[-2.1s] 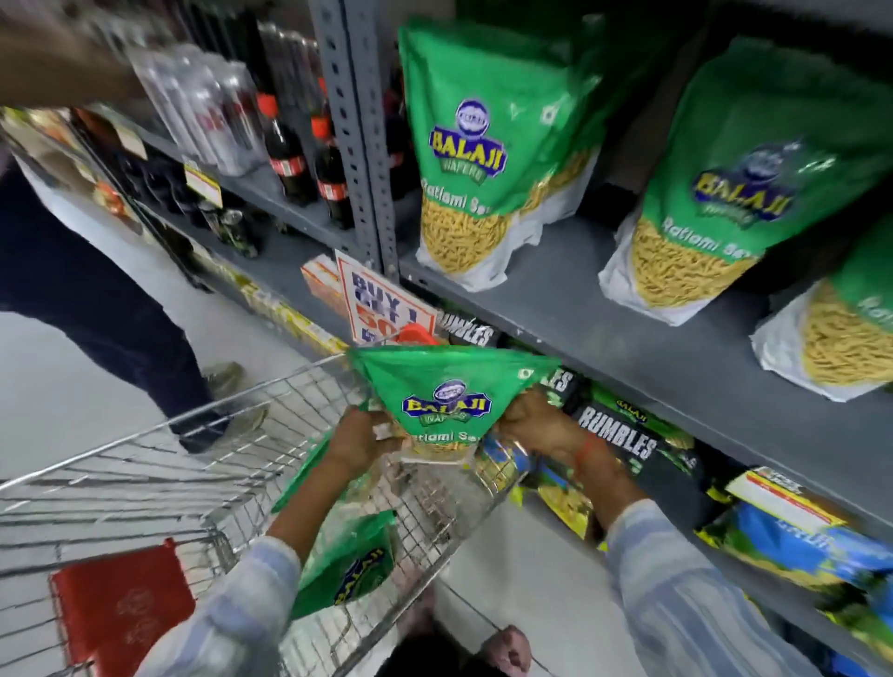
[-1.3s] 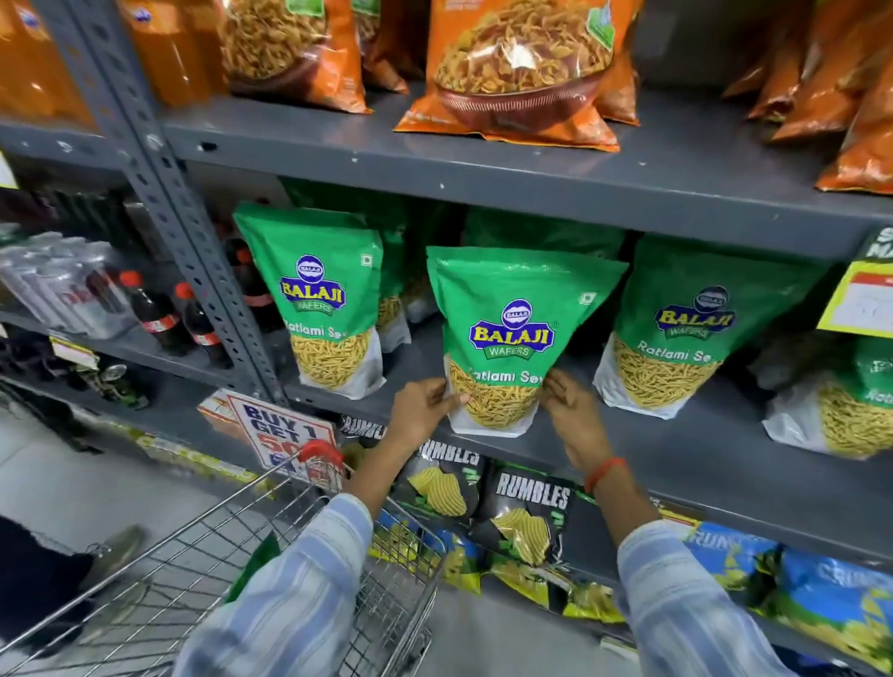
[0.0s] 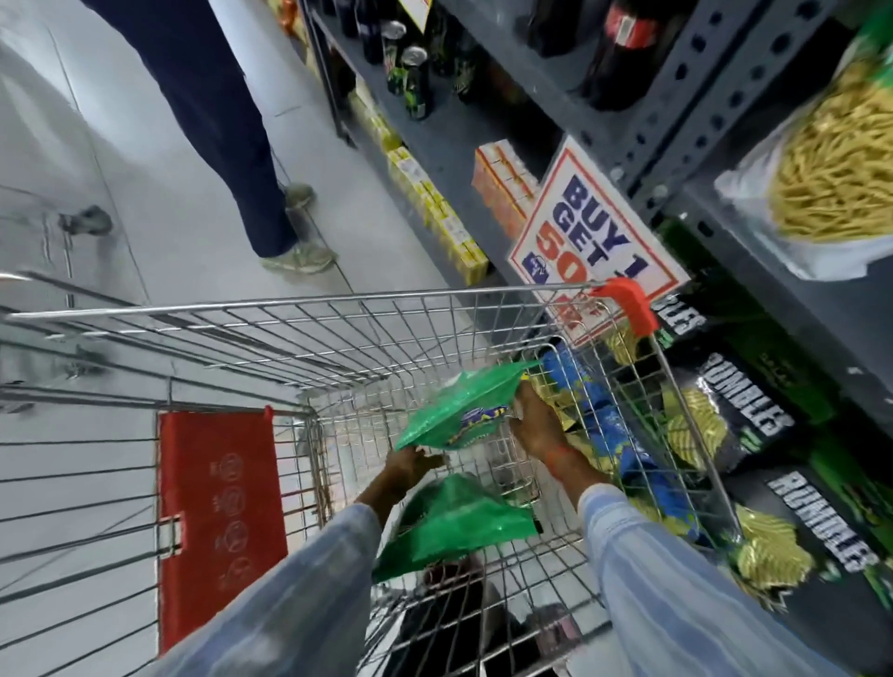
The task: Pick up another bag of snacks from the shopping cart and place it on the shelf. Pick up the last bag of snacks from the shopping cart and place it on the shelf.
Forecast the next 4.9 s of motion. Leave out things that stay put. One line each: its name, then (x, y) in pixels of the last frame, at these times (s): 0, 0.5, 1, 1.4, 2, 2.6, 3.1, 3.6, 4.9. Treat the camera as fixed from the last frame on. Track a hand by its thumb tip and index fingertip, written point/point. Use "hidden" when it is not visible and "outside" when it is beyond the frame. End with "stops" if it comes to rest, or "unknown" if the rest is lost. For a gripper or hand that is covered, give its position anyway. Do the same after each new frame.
green Balaji snack bag: (466, 410) (509, 407) outside hidden outside stops
green Balaji snack bag: (452, 528) (452, 528) (452, 528) (452, 528) (452, 528) (452, 528) (453, 526) (456, 506) hidden
left hand: (441, 458)/(431, 446) (476, 440)/(462, 418) (789, 578)/(780, 522) outside outside (425, 519)/(417, 483) unknown
right hand: (515, 422)/(509, 384) (564, 452)/(542, 407) outside outside outside (563, 517)/(558, 476) (509, 484)/(494, 485) (494, 517)/(484, 494) unknown

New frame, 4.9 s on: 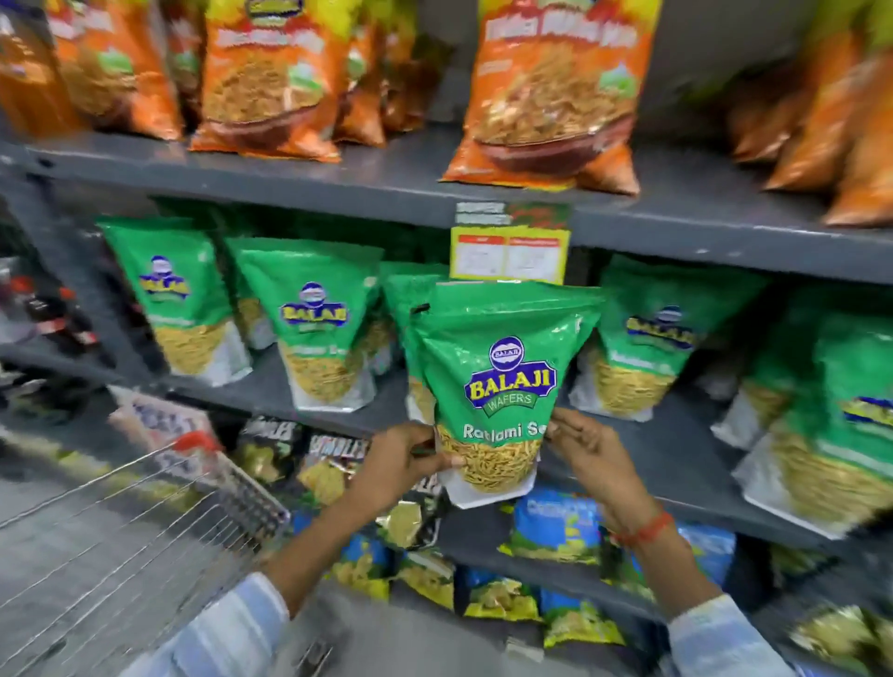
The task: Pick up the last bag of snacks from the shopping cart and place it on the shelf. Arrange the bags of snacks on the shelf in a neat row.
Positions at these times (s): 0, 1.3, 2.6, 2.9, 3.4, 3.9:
green Balaji snack bag: (502, 391) (641, 379) (641, 379) (641, 379) (629, 386) (643, 388)
green Balaji snack bag: (834, 426) (834, 426) (821, 425) (825, 449) stops
left hand: (467, 459)/(432, 464) (733, 452)/(730, 392) (796, 492)/(757, 447) (698, 440)/(643, 386) (609, 451)/(575, 424) (613, 456)/(588, 430)
right hand: (545, 431)/(533, 413) (787, 447)/(793, 426) (844, 492)/outside (770, 455)/(791, 425) (634, 431)/(644, 414) (650, 431)/(657, 411)

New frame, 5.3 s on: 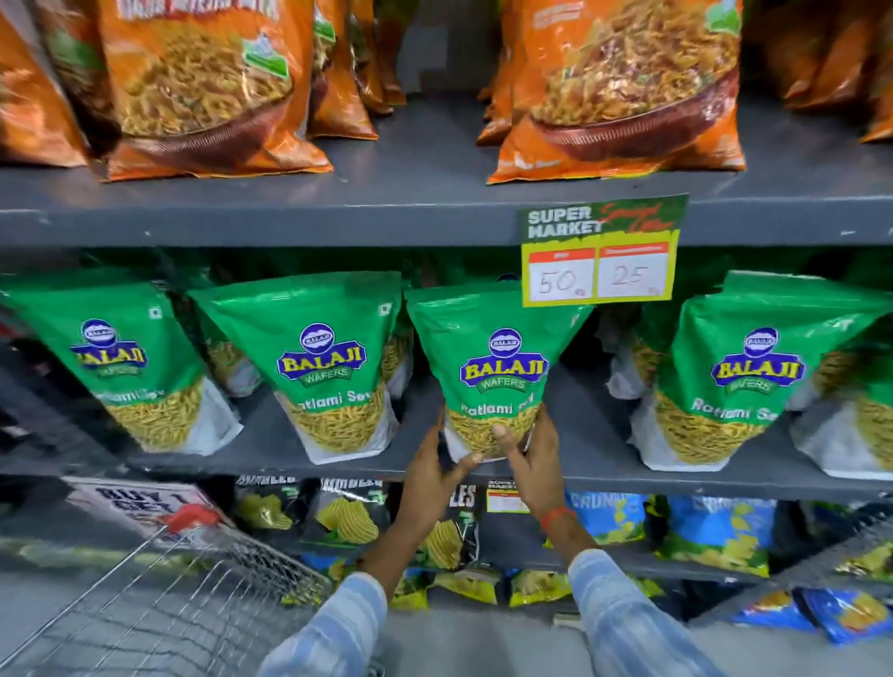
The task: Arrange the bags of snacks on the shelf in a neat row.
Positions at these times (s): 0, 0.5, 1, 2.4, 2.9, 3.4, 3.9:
green Balaji snack bag: (322, 366) (322, 366) (322, 366) (350, 364) (322, 361) stops
green Balaji snack bag: (500, 371) (505, 371) (502, 365) (544, 366) stops
left hand: (479, 452)/(448, 409) (486, 452)/(459, 410) (486, 452)/(456, 405) (329, 444)/(312, 419) (288, 437)/(246, 393) (158, 434)/(104, 426) (159, 436)/(127, 416)
right hand: (496, 422)/(521, 399) (500, 424)/(525, 400) (506, 427)/(538, 402) (341, 436)/(370, 404) (318, 433)/(359, 398) (174, 434)/(217, 397) (163, 429)/(214, 395)

